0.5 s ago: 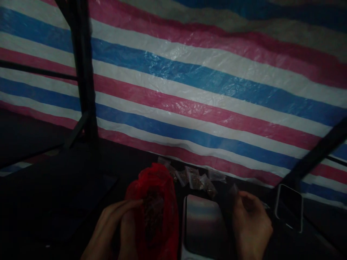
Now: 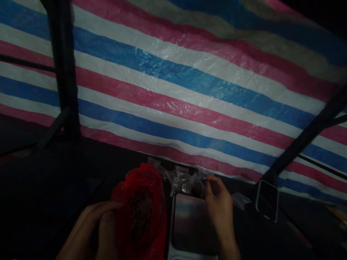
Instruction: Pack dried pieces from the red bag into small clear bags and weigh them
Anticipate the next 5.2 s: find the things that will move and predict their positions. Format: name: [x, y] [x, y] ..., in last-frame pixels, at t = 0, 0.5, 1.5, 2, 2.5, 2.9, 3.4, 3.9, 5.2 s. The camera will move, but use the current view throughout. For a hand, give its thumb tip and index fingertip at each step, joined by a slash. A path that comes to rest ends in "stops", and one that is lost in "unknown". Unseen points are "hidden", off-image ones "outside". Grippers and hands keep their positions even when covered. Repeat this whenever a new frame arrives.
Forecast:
small clear bag of dried pieces: [202, 184] [186, 187] stops
small clear zip bag: [241, 200] [197, 187] [95, 220] [91, 225] [87, 230] [98, 218] [84, 216] [104, 209] [131, 211]
red plastic bag of dried pieces: [140, 211] [140, 211] [140, 211] [140, 211] [141, 205] [141, 206] [140, 207] [143, 210] [151, 202]
right hand: [208, 182]/[205, 179] [200, 193]/[199, 189] [153, 215]/[142, 201] [166, 226]/[148, 213] [156, 212]/[146, 200] [159, 204]/[149, 194] [164, 210]/[149, 199] [152, 215]/[143, 199] [152, 211]/[140, 193]

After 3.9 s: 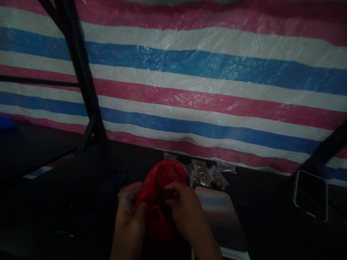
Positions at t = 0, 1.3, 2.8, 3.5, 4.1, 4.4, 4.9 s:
small clear zip bag: [129, 198] [150, 201] [122, 203] [129, 196] [139, 197] [144, 200] [143, 195]
red plastic bag of dried pieces: [162, 199] [168, 192] [160, 204] [161, 204] [164, 201] [163, 181] [163, 181]
small clear scoop cup: hidden [163, 190] [178, 195] [168, 195] [162, 185] [156, 191] [151, 187]
left hand: [149, 195]/[142, 185] [156, 202]/[161, 189] [143, 201]/[136, 184] [154, 188]/[151, 183] [157, 193]/[154, 184] [158, 197]/[155, 182] [154, 193]/[152, 181]
right hand: [172, 204]/[162, 190] [170, 200]/[156, 184] [187, 210]/[172, 190] [168, 203]/[161, 190] [165, 195]/[162, 177] [166, 201]/[143, 186] [168, 192]/[143, 182]

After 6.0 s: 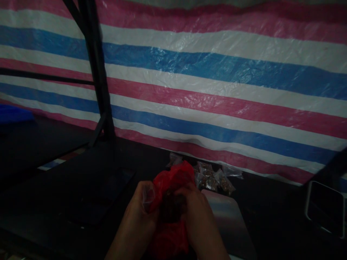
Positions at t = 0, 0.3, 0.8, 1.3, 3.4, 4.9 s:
small clear zip bag: [148, 196] [137, 195] [137, 195] [146, 196] [138, 194] hidden
small clear scoop cup: [178, 200] [176, 198] [174, 196] [171, 192] [176, 197] [179, 198]
left hand: [164, 203]/[159, 191] [160, 194]/[151, 187] [159, 193]/[150, 189] [160, 194]/[155, 185] [157, 193]/[154, 193] unknown
right hand: [186, 210]/[172, 195] [180, 206]/[167, 197] [178, 207]/[165, 204] [174, 203]/[166, 188] [176, 205]/[170, 190] [184, 207]/[174, 194]

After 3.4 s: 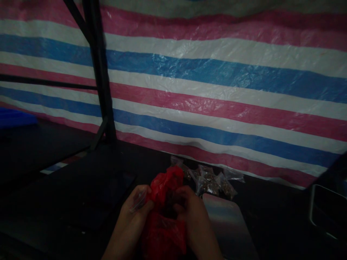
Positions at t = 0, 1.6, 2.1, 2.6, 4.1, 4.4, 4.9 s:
small clear zip bag: [139, 199] hidden [120, 214] hidden [151, 210] [146, 207] [139, 214]
red plastic bag of dried pieces: [165, 212] hidden [171, 198] hidden [180, 188] [171, 198] [170, 199]
small clear scoop cup: [177, 201] [180, 203] [179, 218] [174, 208] [160, 202] [174, 183] [175, 200]
right hand: [177, 210]/[171, 194] [185, 212]/[175, 198] [179, 228]/[175, 214] [181, 219]/[170, 203] [168, 209]/[145, 200] [180, 193]/[166, 180] [188, 212]/[172, 197]

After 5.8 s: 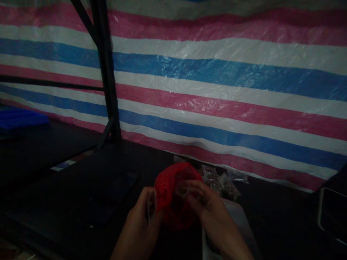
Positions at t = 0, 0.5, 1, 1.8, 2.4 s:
small clear zip bag: [151, 207] [154, 208] [151, 200] [209, 202] [229, 228]
red plastic bag of dried pieces: [177, 194] [169, 190] stops
small clear scoop cup: [182, 189] [162, 200] [185, 182] [183, 190] [181, 197]
left hand: [165, 200]/[161, 197] [165, 202]/[167, 202] [161, 199]/[152, 187] [188, 222]/[179, 188] [180, 221]/[186, 201]
right hand: [183, 194]/[179, 184] [174, 204]/[152, 196] [187, 188]/[181, 175] [227, 195]/[217, 193] [251, 193]/[241, 189]

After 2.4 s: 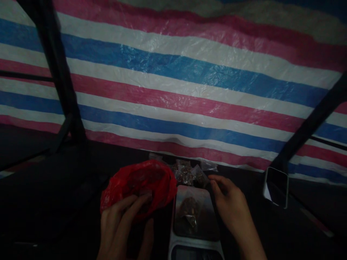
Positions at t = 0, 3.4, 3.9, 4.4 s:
small clear zip bag: [189, 213] [143, 206] [146, 197] [196, 211]
left hand: [144, 217]/[149, 196] [140, 206]/[150, 199] [135, 208]/[142, 187] [137, 209]/[136, 189]
right hand: [212, 180]/[206, 178] [146, 186]/[145, 177] [156, 189]/[158, 178] [204, 191]/[201, 186]

